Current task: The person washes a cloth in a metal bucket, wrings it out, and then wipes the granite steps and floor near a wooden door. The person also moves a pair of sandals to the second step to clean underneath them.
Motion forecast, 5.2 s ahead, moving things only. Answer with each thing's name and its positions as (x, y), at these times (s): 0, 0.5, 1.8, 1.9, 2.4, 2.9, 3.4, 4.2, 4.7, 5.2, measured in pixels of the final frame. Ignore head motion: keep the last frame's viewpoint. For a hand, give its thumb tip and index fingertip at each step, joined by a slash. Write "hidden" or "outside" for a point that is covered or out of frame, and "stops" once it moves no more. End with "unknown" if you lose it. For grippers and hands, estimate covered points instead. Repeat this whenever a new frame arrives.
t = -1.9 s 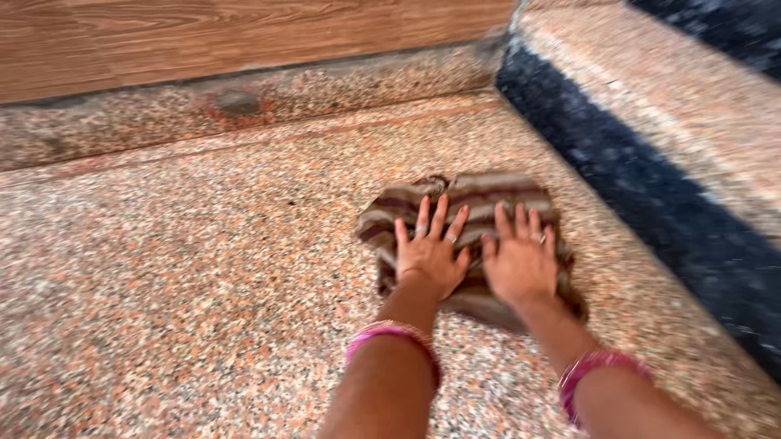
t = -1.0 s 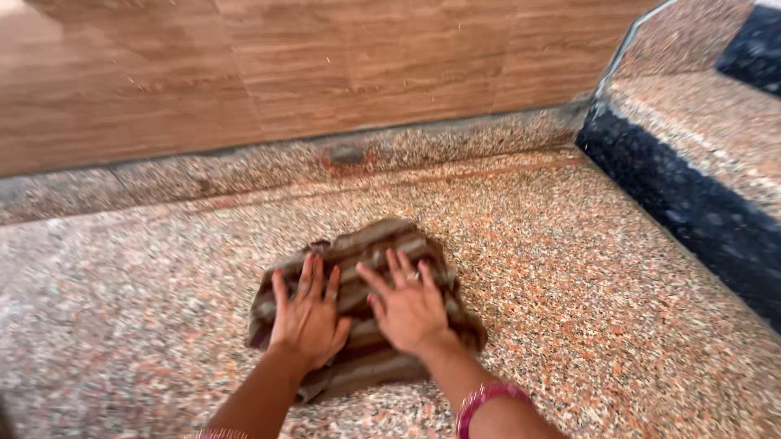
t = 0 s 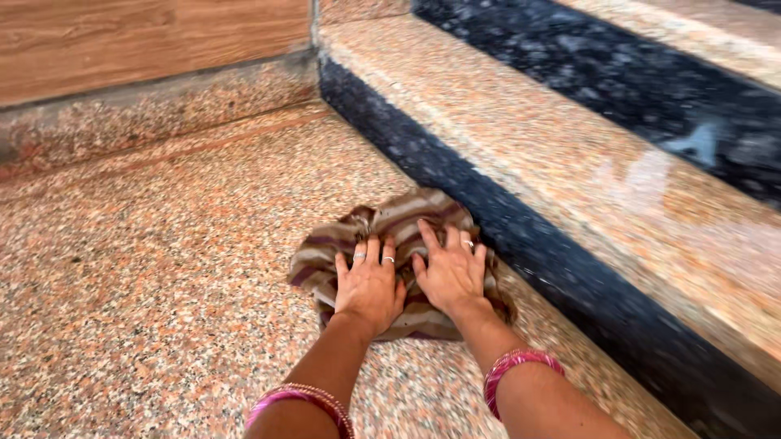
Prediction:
brown striped cloth: (400, 265) (454, 373) (407, 211) (398, 205) (362, 170) (356, 153) (381, 170) (532, 318) (676, 397) outside
left hand: (401, 286)/(388, 236) (445, 335)/(443, 317) (411, 203)/(398, 168) (402, 195)/(391, 163) (369, 156)/(360, 128) (359, 147)/(348, 120) (388, 169)/(385, 132) (562, 332)/(563, 276) outside/(733, 361) outside
right hand: (413, 260)/(424, 218) (493, 348)/(504, 302) (418, 207)/(424, 195) (411, 197)/(415, 186) (375, 158)/(380, 148) (363, 144)/(370, 121) (395, 169)/(414, 140) (567, 325)/(589, 297) (720, 414)/(753, 386) outside

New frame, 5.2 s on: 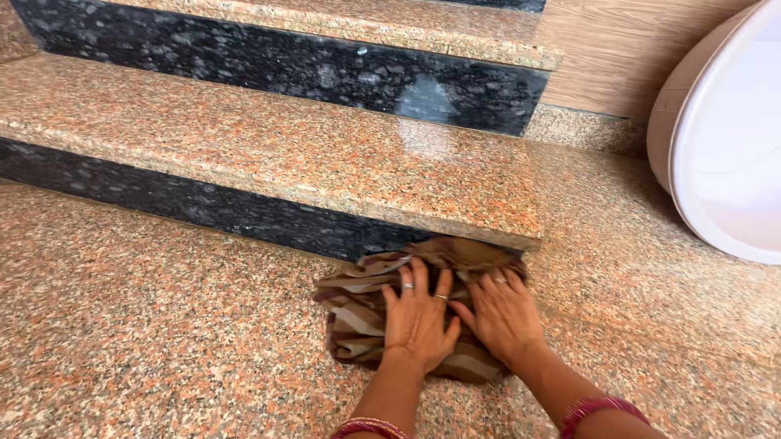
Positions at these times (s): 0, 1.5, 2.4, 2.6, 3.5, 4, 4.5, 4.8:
brown striped cloth: (421, 309) (94, 321) outside outside outside outside outside outside
left hand: (455, 321)/(441, 267) (102, 314)/(60, 276) outside outside outside outside outside outside
right hand: (455, 305)/(476, 283) (102, 321)/(69, 263) outside outside outside outside outside outside

